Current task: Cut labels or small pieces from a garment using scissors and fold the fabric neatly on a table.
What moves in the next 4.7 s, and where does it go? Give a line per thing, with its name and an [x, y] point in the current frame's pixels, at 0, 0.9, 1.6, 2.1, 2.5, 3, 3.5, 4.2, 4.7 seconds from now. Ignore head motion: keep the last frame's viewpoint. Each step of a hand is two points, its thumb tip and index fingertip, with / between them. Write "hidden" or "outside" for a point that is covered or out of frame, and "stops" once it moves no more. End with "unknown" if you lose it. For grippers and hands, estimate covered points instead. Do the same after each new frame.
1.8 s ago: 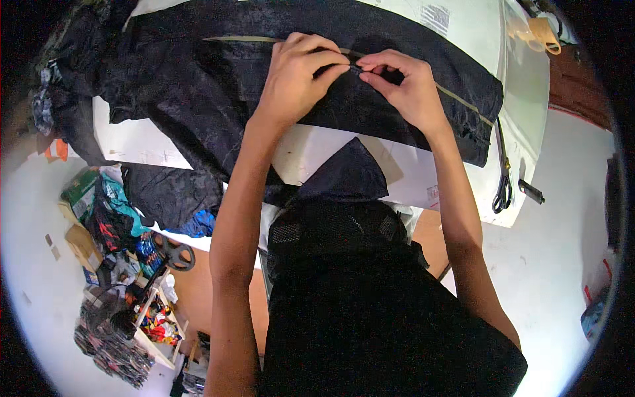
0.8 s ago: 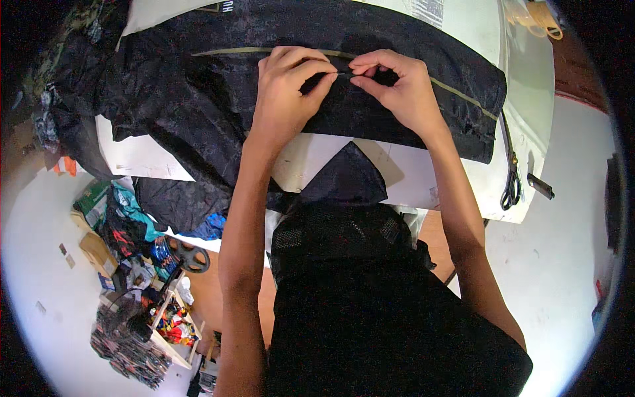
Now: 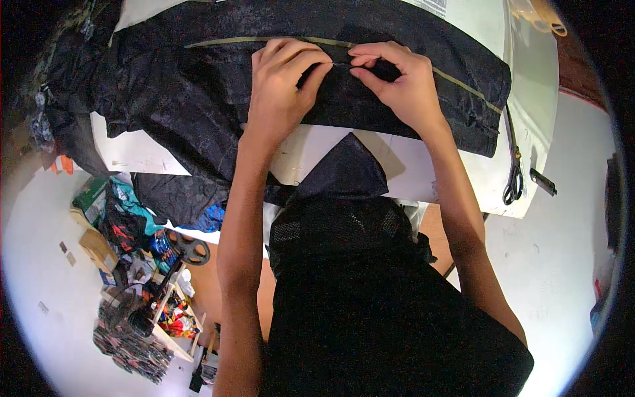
right hand: [358, 71]/[354, 50] [357, 73]/[354, 55] [356, 68]/[355, 51] [350, 66]/[353, 55] [352, 70]/[353, 62] [349, 72]/[356, 65] [352, 71]/[355, 63] [352, 68]/[353, 59] [352, 62]/[353, 52]

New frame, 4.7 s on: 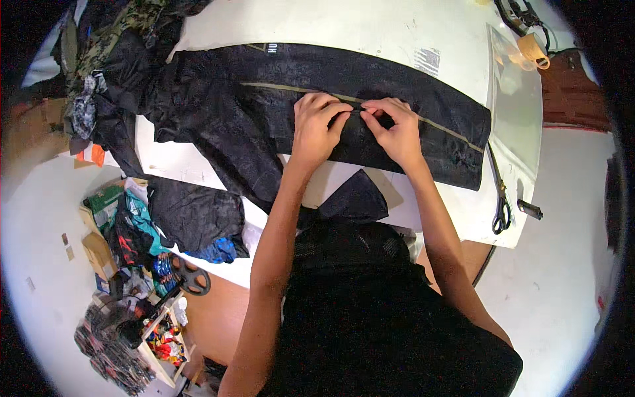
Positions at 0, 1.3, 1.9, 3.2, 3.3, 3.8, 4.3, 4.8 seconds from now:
black jacket with olive stripe: [282, 113] [255, 129] [240, 140] [218, 136] [215, 137] [210, 137] stops
left hand: [347, 116]/[348, 107] [386, 59]/[388, 46] [390, 77]/[394, 55] [393, 91]/[382, 77] [387, 95]/[379, 76] [381, 86]/[367, 72] [386, 93]/[373, 80] [375, 88]/[362, 88]
right hand: [365, 115]/[367, 107] [411, 82]/[420, 68] [398, 109]/[419, 96] [463, 99]/[472, 81] [456, 98]/[465, 81] [448, 100]/[460, 81] [439, 107]/[456, 88] [432, 114]/[453, 90]

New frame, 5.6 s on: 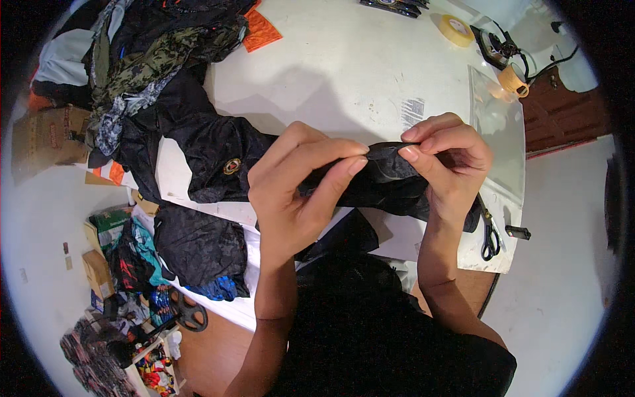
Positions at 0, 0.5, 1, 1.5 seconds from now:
black jacket with olive stripe: [242, 167] [255, 170] [286, 179] [285, 152]
left hand: [352, 162]/[351, 148] [363, 185]/[360, 172] [267, 192]/[253, 184] [314, 187]/[304, 171]
right hand: [400, 152]/[419, 145] [402, 150]/[422, 149] [368, 171]/[396, 117] [324, 176]/[320, 137]

